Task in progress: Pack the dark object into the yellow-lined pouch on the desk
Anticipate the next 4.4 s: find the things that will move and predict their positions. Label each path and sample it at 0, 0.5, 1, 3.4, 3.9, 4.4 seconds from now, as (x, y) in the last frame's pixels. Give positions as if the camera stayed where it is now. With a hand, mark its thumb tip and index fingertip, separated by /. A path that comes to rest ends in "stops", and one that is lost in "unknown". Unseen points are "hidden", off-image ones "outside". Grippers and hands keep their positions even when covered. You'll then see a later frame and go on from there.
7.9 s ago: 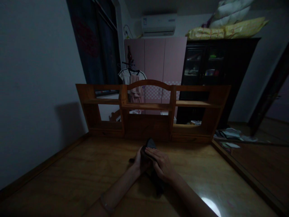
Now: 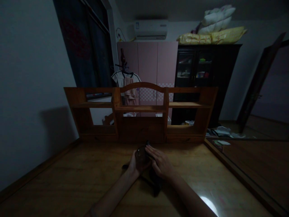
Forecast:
right hand: (153, 162)/(147, 149) (150, 165)/(143, 153) (147, 166)/(141, 157) unknown

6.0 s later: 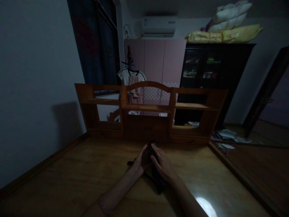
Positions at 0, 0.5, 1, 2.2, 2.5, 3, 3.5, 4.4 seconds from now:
right hand: (153, 157)/(153, 144) (150, 160)/(148, 148) (156, 160)/(149, 153) (156, 162)/(147, 155) (158, 160)/(152, 153) (155, 165)/(147, 152) (153, 162)/(149, 151) (156, 155)/(151, 154)

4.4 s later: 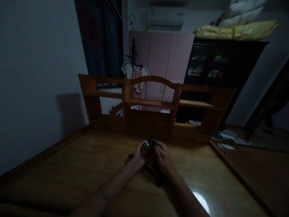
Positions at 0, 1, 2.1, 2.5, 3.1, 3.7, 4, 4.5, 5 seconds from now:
right hand: (157, 150)/(152, 149) (153, 154)/(152, 147) (153, 159)/(151, 151) stops

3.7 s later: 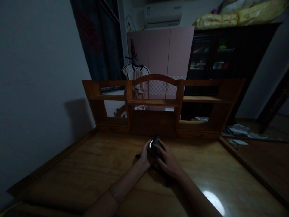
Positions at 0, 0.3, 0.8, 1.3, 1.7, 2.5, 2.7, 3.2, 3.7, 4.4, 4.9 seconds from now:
right hand: (160, 158)/(155, 145) (161, 157)/(156, 148) (161, 155)/(157, 145) (160, 157)/(156, 148) (161, 153)/(158, 146) (160, 154)/(157, 148) (161, 151)/(158, 146) (161, 154)/(158, 146) (159, 156)/(155, 146) (159, 156)/(155, 149) (160, 154)/(157, 146)

